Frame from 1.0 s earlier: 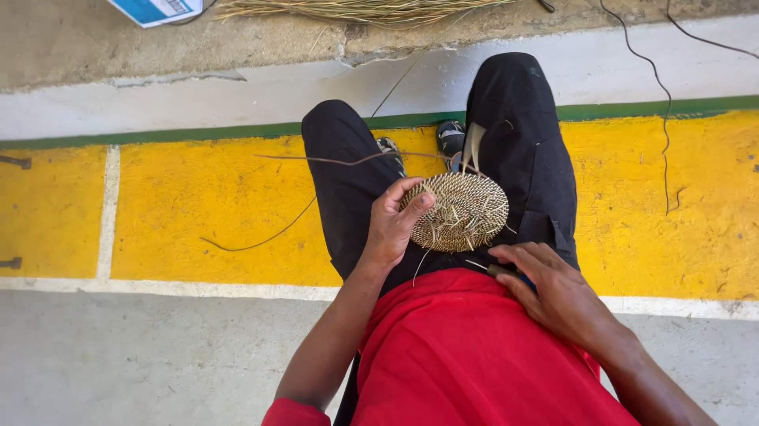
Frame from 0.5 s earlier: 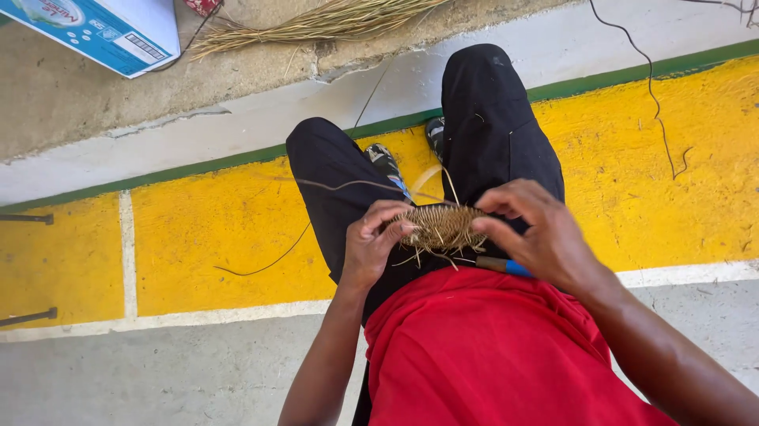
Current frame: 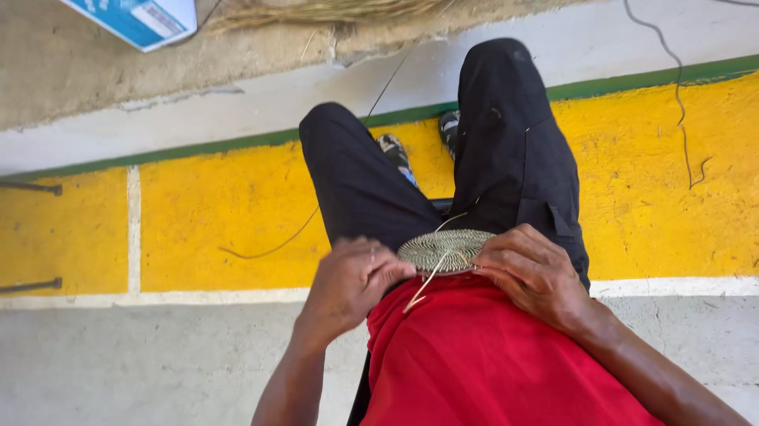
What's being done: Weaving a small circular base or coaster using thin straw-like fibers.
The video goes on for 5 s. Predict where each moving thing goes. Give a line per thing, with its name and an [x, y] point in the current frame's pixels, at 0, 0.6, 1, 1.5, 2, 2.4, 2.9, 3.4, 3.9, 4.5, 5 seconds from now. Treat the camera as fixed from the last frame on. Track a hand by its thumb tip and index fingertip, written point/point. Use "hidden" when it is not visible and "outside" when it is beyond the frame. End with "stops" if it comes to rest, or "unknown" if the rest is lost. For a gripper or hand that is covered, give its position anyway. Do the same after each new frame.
round woven straw coaster: [446, 252] [446, 239] [439, 234] [441, 235] [460, 239] [467, 233] stops
thin straw weaving strand: [429, 278] [429, 278] [426, 257] [448, 228] [455, 209] [445, 166] [542, 178] [492, 176] [500, 163] [503, 175] [509, 181]
left hand: [405, 267]/[400, 259] [419, 271]/[389, 263] [427, 256]/[398, 255] [449, 244]/[414, 247] [445, 226]/[451, 214] [455, 220]/[458, 213] [443, 206]/[473, 194] [440, 201]/[470, 190] [442, 206]/[473, 190] [443, 209]/[477, 192] [447, 212]/[478, 195]
right hand: [483, 272]/[480, 256] [479, 264]/[475, 252] [473, 260]/[469, 245] [471, 247]/[474, 235] [476, 230]/[478, 218] [473, 196]/[476, 209] [653, 159]/[640, 155] [539, 138]/[530, 141] [496, 217]/[500, 209] [484, 214]/[485, 208] [484, 214]/[486, 208]

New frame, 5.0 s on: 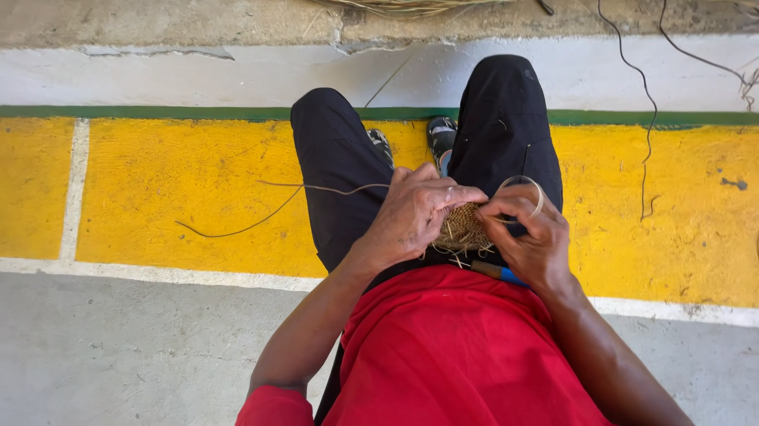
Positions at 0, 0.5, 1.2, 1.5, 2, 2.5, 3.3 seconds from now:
thin straw weaving strand: [528, 181] [491, 257] [482, 240] [476, 198] [498, 169] [495, 173] [498, 178]
left hand: [448, 210]/[481, 196] [446, 221]/[481, 215] [445, 217]/[477, 211] [450, 219]/[481, 214] [459, 210]/[463, 206] [447, 210]/[472, 199] [454, 204]/[470, 195]
right hand: [482, 216]/[486, 210] [474, 216]/[466, 214] [479, 195]/[472, 191] [487, 163]/[485, 162] [547, 85]/[547, 88] [495, 233]/[502, 214] [482, 230]/[486, 223]

